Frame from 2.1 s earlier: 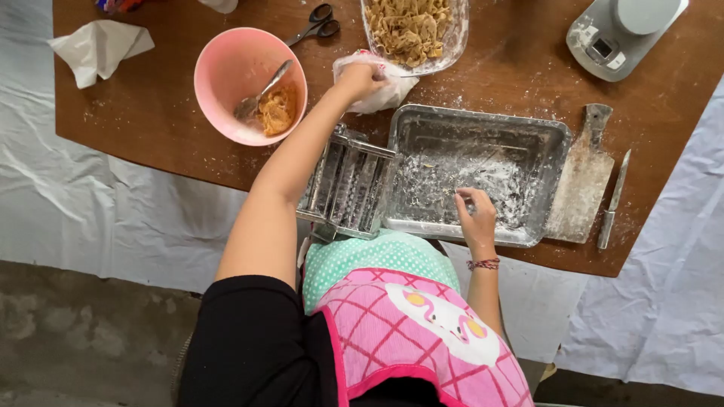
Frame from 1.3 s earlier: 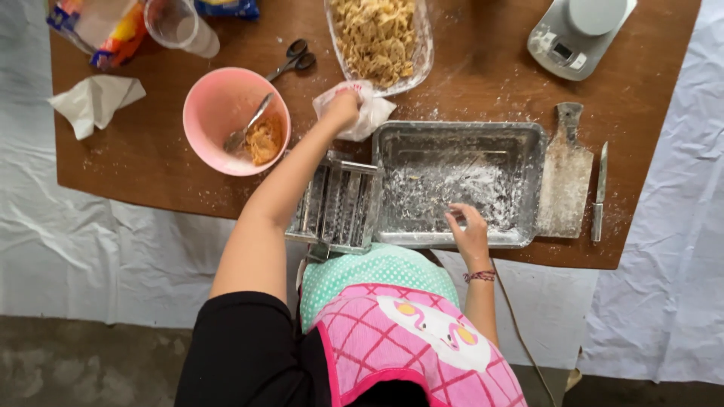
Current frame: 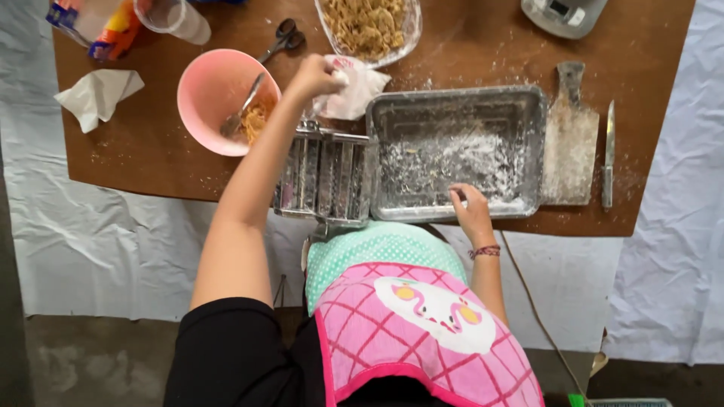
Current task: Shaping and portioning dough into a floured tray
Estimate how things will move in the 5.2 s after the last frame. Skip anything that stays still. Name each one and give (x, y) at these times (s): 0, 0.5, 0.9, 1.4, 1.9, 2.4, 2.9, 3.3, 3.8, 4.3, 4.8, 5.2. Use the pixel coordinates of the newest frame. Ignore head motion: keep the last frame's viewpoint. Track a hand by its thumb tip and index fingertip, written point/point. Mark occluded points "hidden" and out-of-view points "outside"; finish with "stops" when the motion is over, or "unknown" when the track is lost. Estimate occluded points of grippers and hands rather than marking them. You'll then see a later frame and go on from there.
large lump of yellow dough: (252, 122) (252, 122) (252, 122) (252, 122) (252, 122) (252, 122) (252, 122) (252, 122) (252, 122) (246, 111) (266, 108) (226, 102)
pink plastic bowl: (228, 102) (228, 102) (228, 102) (228, 102) (228, 102) (228, 102) (228, 102) (228, 102) (228, 102) (228, 102) (228, 102) (202, 105)
left hand: (343, 87)/(332, 86) (404, 125)/(402, 133) (470, 132)/(468, 130) (517, 136)/(515, 140) (458, 137)/(459, 143) (422, 154)/(431, 157) (425, 200)/(428, 197) (411, 181)/(405, 179) (447, 182)/(441, 176) (250, 119)/(241, 116) (259, 113)/(261, 112) (217, 116)/(225, 109)
right hand: (452, 192)/(449, 190) (466, 199)/(462, 196) (478, 212)/(474, 210) (496, 219)/(491, 217) (472, 210)/(465, 209) (454, 195)/(450, 193) (458, 199)/(454, 198) (447, 200)/(444, 198) (437, 192)/(432, 191) (397, 157)/(391, 155) (376, 151)/(370, 152) (367, 147)/(360, 147)

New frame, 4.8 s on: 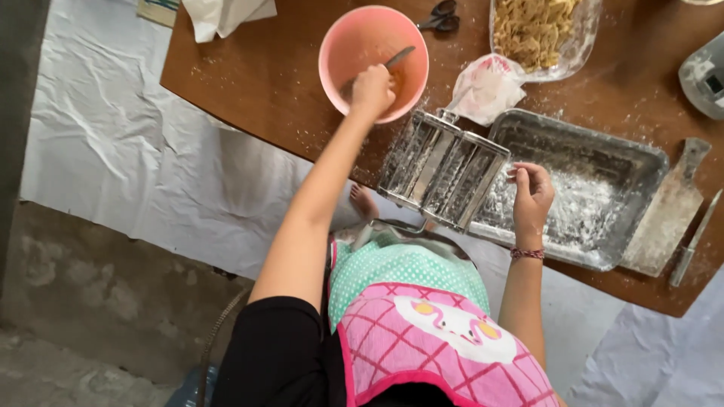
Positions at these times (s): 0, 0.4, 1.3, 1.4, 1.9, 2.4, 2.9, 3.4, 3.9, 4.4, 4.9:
large lump of yellow dough: (393, 81) (365, 65) (392, 86) (391, 86) (383, 68) (536, 186) (637, 198) (653, 189) (654, 211) (627, 201) (644, 213)
pink plastic bowl: (373, 63) (346, 61) (374, 67) stops
left hand: (383, 85)/(384, 84) (348, 76)/(359, 71) (387, 81)/(383, 91) (383, 83)/(381, 90) (384, 71)/(378, 56) (556, 152)/(538, 175) (641, 158)/(631, 165) (655, 166)/(638, 166) (664, 173)/(645, 185) (670, 179)/(643, 178) (670, 177)/(663, 192)
right hand: (524, 168)/(514, 167) (518, 163)/(510, 160) (528, 180)/(519, 177) (527, 180)/(520, 176) (497, 170)/(491, 165) (548, 163)/(543, 156) (723, 192)/(679, 195) (708, 202)/(697, 168) outside/(693, 199) (651, 188)/(659, 169) (661, 201)/(664, 170)

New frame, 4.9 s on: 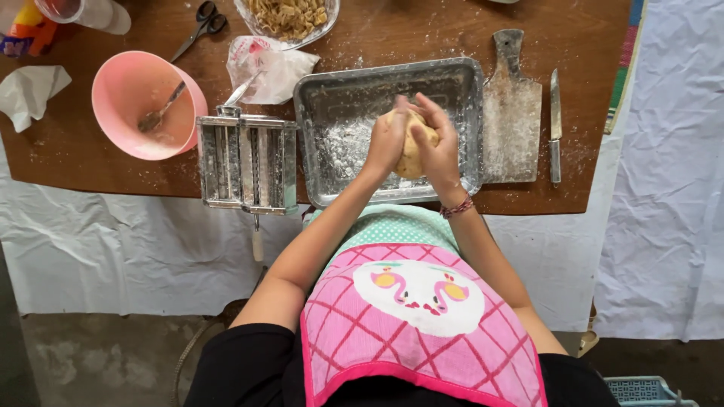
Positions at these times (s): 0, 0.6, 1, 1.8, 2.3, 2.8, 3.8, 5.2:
large lump of yellow dough: (414, 145) (411, 136) (417, 136) (429, 134) (413, 132) (415, 155) (404, 143) (427, 147)
left hand: (412, 103)/(431, 117) (378, 103)/(418, 110) (387, 90)/(413, 119) (409, 97)/(421, 108) (414, 97)/(427, 110) (406, 91)/(423, 129) (410, 110)/(415, 130) (423, 100)/(453, 123)
right hand: (409, 129)/(415, 97) (433, 106)/(423, 123) (456, 90)/(445, 103) (456, 123)/(440, 122) (426, 141)/(423, 127) (395, 150)/(401, 137) (374, 166)/(390, 146) (447, 92)/(445, 82)

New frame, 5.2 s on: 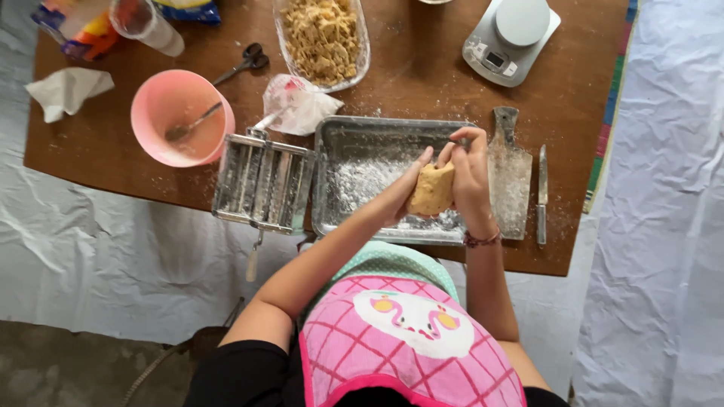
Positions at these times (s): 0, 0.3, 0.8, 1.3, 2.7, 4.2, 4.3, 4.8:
large lump of yellow dough: (431, 189) (418, 189) (419, 163) (397, 165) (425, 171) (423, 195) (433, 193) (436, 202)
left hand: (433, 148)/(454, 173) (429, 157)/(437, 173) (428, 149)/(424, 151) (396, 138)/(407, 146) (411, 144)/(429, 163) (430, 174)/(435, 179) (434, 180)/(450, 170) (451, 199)/(459, 198)
right hand: (454, 144)/(453, 136) (422, 151)/(437, 157) (410, 165)/(427, 142) (393, 193)/(402, 141) (415, 189)/(440, 148) (455, 172)/(464, 155) (476, 173)/(467, 148) (486, 182)/(455, 163)

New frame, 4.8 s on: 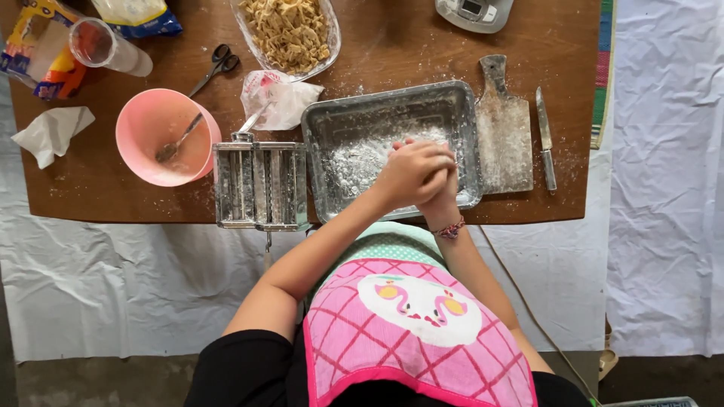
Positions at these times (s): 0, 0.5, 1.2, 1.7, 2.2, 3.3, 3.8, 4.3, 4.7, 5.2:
large lump of yellow dough: (432, 176) (441, 167) (455, 153) (388, 159) (400, 154) (398, 149) (393, 149) (364, 143) (344, 143) (344, 143)
small piece of dough: hidden hidden hidden hidden hidden hidden (401, 159) (411, 152) (417, 139) (416, 144)
left hand: (446, 171)/(455, 168) (460, 186)/(442, 191) (430, 152)/(433, 136) (375, 126)/(403, 141) (402, 154)/(410, 130) (402, 164)/(400, 148) (395, 147)/(389, 147) (378, 148)/(365, 129) (426, 150)/(420, 129) (412, 134)/(421, 138)
right hand: (481, 146)/(446, 132) (477, 146)/(449, 154) (511, 134)/(471, 144) (390, 179)/(405, 131) (413, 153)/(414, 144) (408, 153)/(401, 144) (402, 167)/(398, 162) (419, 147)/(411, 141) (414, 144)/(424, 137) (410, 150)/(414, 134)

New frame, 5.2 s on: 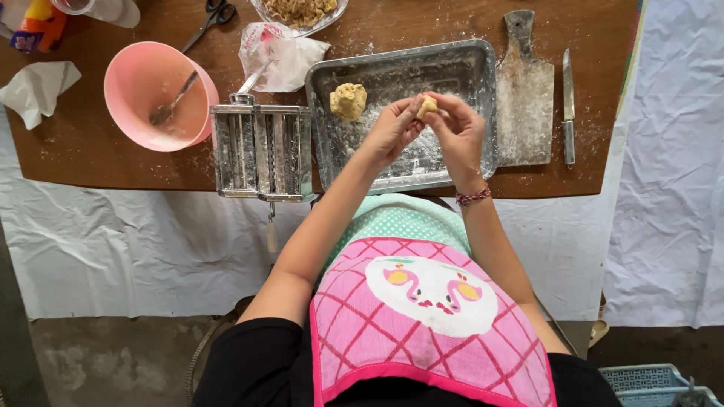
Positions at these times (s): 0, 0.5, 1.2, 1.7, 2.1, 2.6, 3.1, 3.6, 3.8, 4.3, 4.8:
small piece of dough: (427, 106) (426, 105) (443, 121) (432, 125) (421, 119) (416, 125) (432, 121) (444, 116) (436, 114) (437, 118) (437, 122)
left hand: (423, 94)/(432, 100) (435, 103)/(431, 88) (441, 126)/(440, 116) (430, 128)/(428, 121) (423, 129)/(415, 115) (419, 134)/(400, 108) (434, 116)/(427, 109) (440, 116)/(427, 96) (437, 126)/(434, 118) (426, 123)/(429, 121) (368, 109)/(342, 85)
right hand: (420, 112)/(426, 94) (424, 113)/(431, 87) (448, 123)/(449, 115) (431, 132)/(434, 105) (431, 112)/(419, 117) (420, 123)/(424, 119) (433, 116)/(434, 108) (452, 103)/(450, 108) (446, 111)/(449, 95) (446, 108)/(439, 110) (441, 124)/(443, 116)

